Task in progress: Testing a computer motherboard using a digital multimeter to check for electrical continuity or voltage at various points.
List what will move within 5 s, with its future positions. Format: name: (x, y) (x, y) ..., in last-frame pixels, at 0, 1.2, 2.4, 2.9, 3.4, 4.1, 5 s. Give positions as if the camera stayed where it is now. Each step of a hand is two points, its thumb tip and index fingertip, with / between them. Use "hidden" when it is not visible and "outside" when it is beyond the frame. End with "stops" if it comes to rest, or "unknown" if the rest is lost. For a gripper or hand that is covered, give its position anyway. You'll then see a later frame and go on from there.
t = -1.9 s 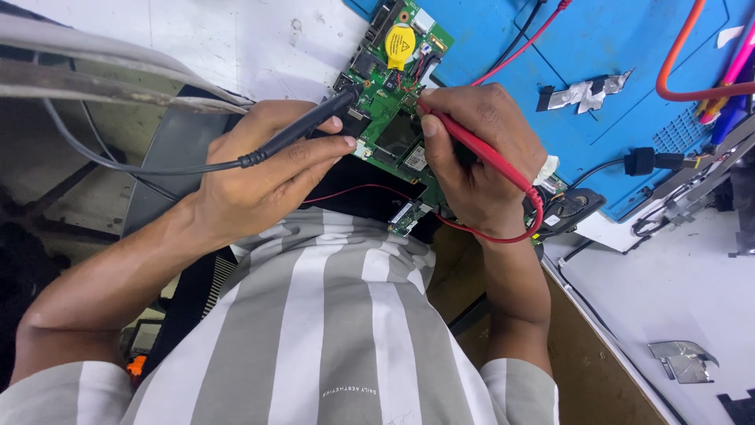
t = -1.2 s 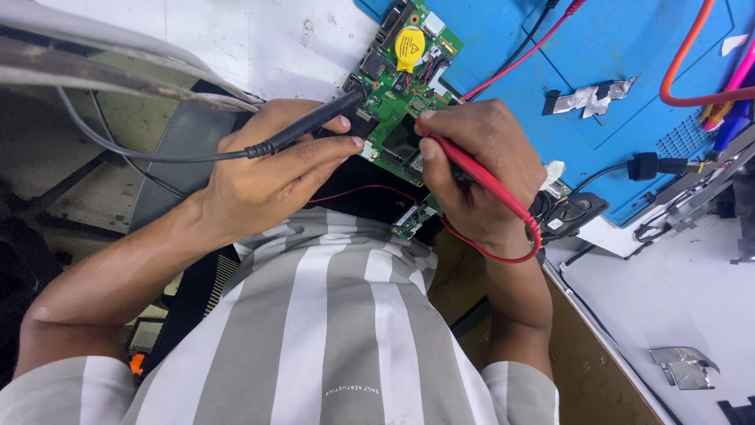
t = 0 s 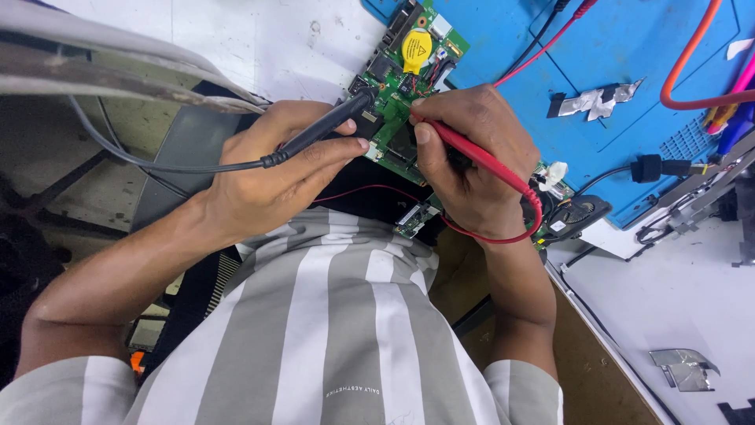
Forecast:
green laptop motherboard: (413, 146) (471, 169) (478, 181) (502, 197) (562, 180) (517, 141) (524, 144)
red multimeter probe: (472, 152) hidden (580, 280) (672, 357) (683, 328) (632, 228) (669, 245)
black multimeter probe: (319, 128) (297, 110) (323, 130) (346, 95) (382, 79) (442, 52) (318, 98)
left hand: (351, 150)/(364, 142) (362, 159)/(362, 152) (339, 198)/(314, 143) (368, 151)/(353, 109) (481, 129)/(458, 102) (488, 139)/(477, 72) (356, 116)/(247, 110)
right hand: (422, 121)/(417, 113) (515, 424)/(441, 376) (560, 256)/(581, 247) (639, 336)/(657, 318) (685, 295)/(692, 305) (642, 194)/(651, 198) (696, 227)/(683, 198)

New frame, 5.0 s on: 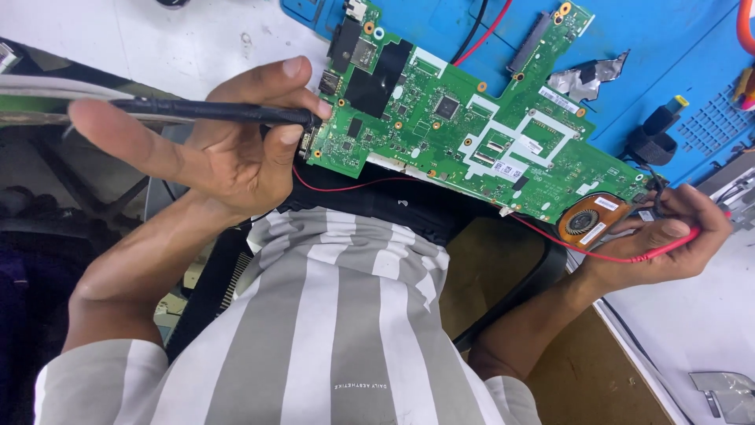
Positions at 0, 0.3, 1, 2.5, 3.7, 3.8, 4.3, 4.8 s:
green laptop motherboard: (486, 139) (484, 121) stops
red multimeter probe: (663, 247) (674, 286) (512, 217) (455, 157) (476, 159) (482, 159) (474, 153) (470, 153)
black multimeter probe: (218, 112) (212, 96) (253, 139) (261, 156) stops
left hand: (282, 124)/(118, 131) (267, 125)/(159, 117) (298, 122)/(305, 108) (304, 118)/(307, 139) stops
right hand: (685, 226)/(686, 192) (696, 277)/(720, 216) (513, 216)/(510, 179) (409, 120)/(405, 109) (427, 125)/(424, 113) (430, 121)/(428, 113) (426, 119)/(422, 110) (421, 120)/(418, 109)

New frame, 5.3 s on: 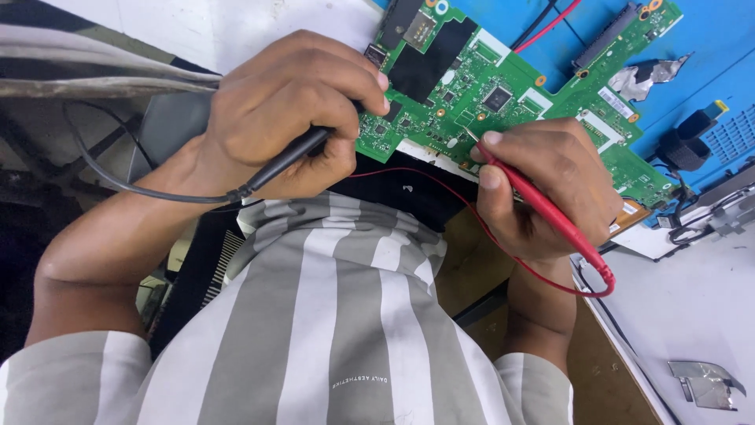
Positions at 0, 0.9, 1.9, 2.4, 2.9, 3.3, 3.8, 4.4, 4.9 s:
green laptop motherboard: (521, 118) (525, 134) (506, 129) (475, 128) (491, 136) (472, 132) (477, 132) (480, 132) (503, 136)
red multimeter probe: (540, 205) (477, 259) (569, 277) (578, 284) (672, 263) (666, 257) (668, 254) stops
black multimeter probe: (293, 153) (298, 153) (283, 149) (265, 149) (286, 166) (261, 161) (265, 166) (271, 165) (307, 173)
left hand: (352, 125)/(355, 134) (345, 103)/(356, 134) (350, 118)/(318, 134) (312, 113)/(292, 134) (339, 121)/(313, 148) (313, 116)/(306, 143) (319, 115)/(321, 145) (325, 114)/(325, 143) (368, 125)/(359, 146)
right hand: (492, 160)/(488, 145) (451, 231)/(461, 232) (558, 254)/(566, 251) (564, 260)/(575, 257) (675, 232)/(653, 229) (664, 228)/(646, 225) (661, 223)/(649, 222) (664, 222)/(649, 222) (669, 217)/(649, 224)

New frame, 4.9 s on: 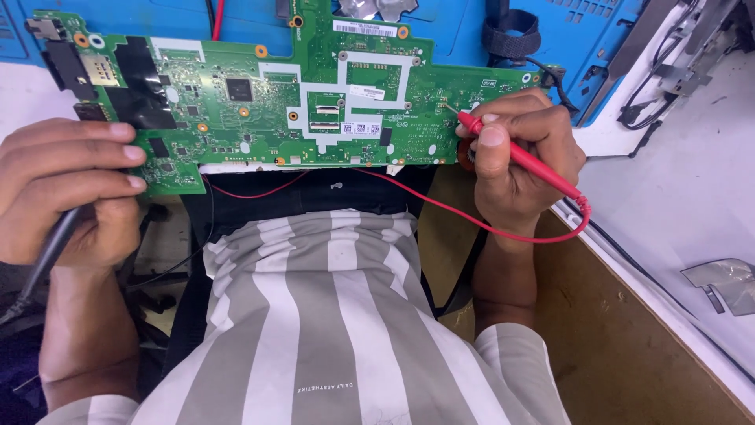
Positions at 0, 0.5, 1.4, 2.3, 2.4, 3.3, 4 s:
black multimeter probe: (57, 240) (34, 247) (30, 252) (51, 245) (51, 244) (53, 245) (48, 247)
left hand: (116, 168)/(139, 188) (101, 200)/(130, 185) (103, 210)/(129, 182) (123, 196)/(139, 181) (121, 195)/(138, 182) (113, 172)/(141, 188) (118, 192)/(136, 184)
right hand: (494, 121)/(501, 134) (496, 116)/(501, 130) (498, 117)/(505, 127) (493, 117)/(496, 124) stops

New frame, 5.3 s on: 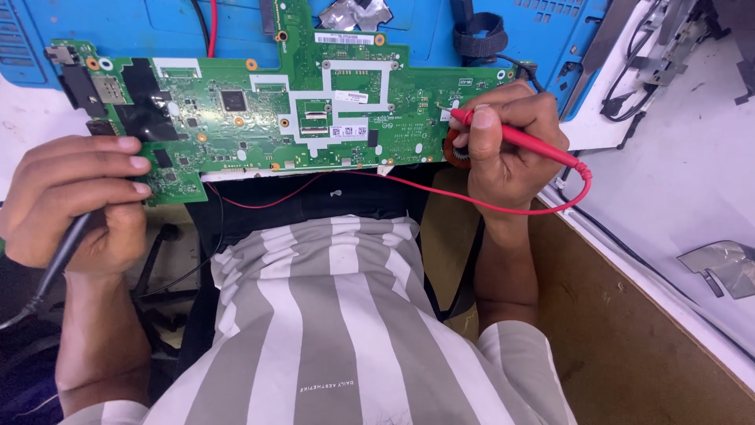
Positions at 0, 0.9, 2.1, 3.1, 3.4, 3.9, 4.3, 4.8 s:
red multimeter probe: (519, 139) (516, 141) (521, 131) (616, 145) (509, 136) (436, 102) (427, 96) (425, 97)
left hand: (125, 186)/(144, 191) (117, 173)/(144, 195) (126, 187)/(145, 188) (128, 176)/(152, 190) (147, 203)/(152, 186) (143, 190)/(151, 186) stops
right hand: (489, 106)/(491, 124) (490, 107)/(495, 127) (494, 98)/(495, 111) (605, 124)/(606, 112) (478, 94)/(498, 76) (383, 76)/(395, 70) (377, 71)/(392, 64) (375, 72)/(387, 65)

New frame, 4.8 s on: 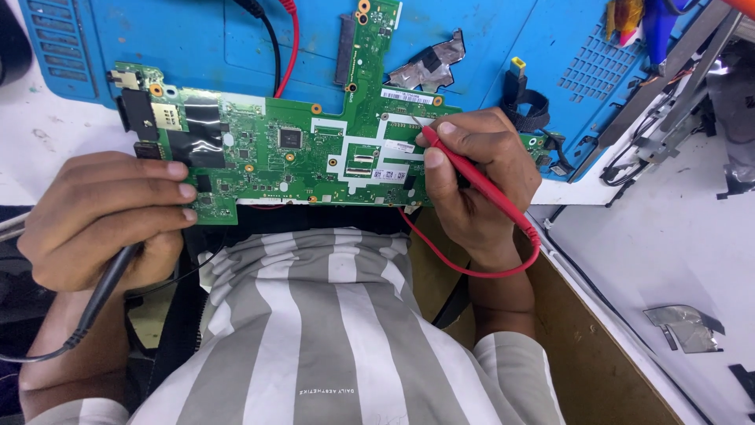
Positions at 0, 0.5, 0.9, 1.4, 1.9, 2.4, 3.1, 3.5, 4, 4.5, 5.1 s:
red multimeter probe: (477, 178) (480, 180) (478, 177) (482, 179) (482, 180) (481, 181) (481, 179) (472, 176) (474, 176) (467, 174) (502, 186)
left hand: (191, 230)/(193, 217) (173, 226)/(193, 219) (162, 212)/(191, 223) (162, 211)/(191, 224) (164, 211)/(192, 224) (168, 213)/(192, 225) (180, 219)/(192, 218) (179, 216)/(191, 219) (178, 214)/(190, 219) (182, 226)/(191, 220) (181, 223)/(192, 218)
right hand: (434, 147)/(444, 142) (436, 147)/(446, 146) (435, 144)/(450, 143) (436, 145)/(453, 143) (435, 144)/(451, 142) (435, 148)/(449, 142) (433, 147)/(446, 138) (423, 145)/(436, 139) (423, 145)/(437, 138) (422, 145)/(436, 135) (454, 156)/(473, 148)

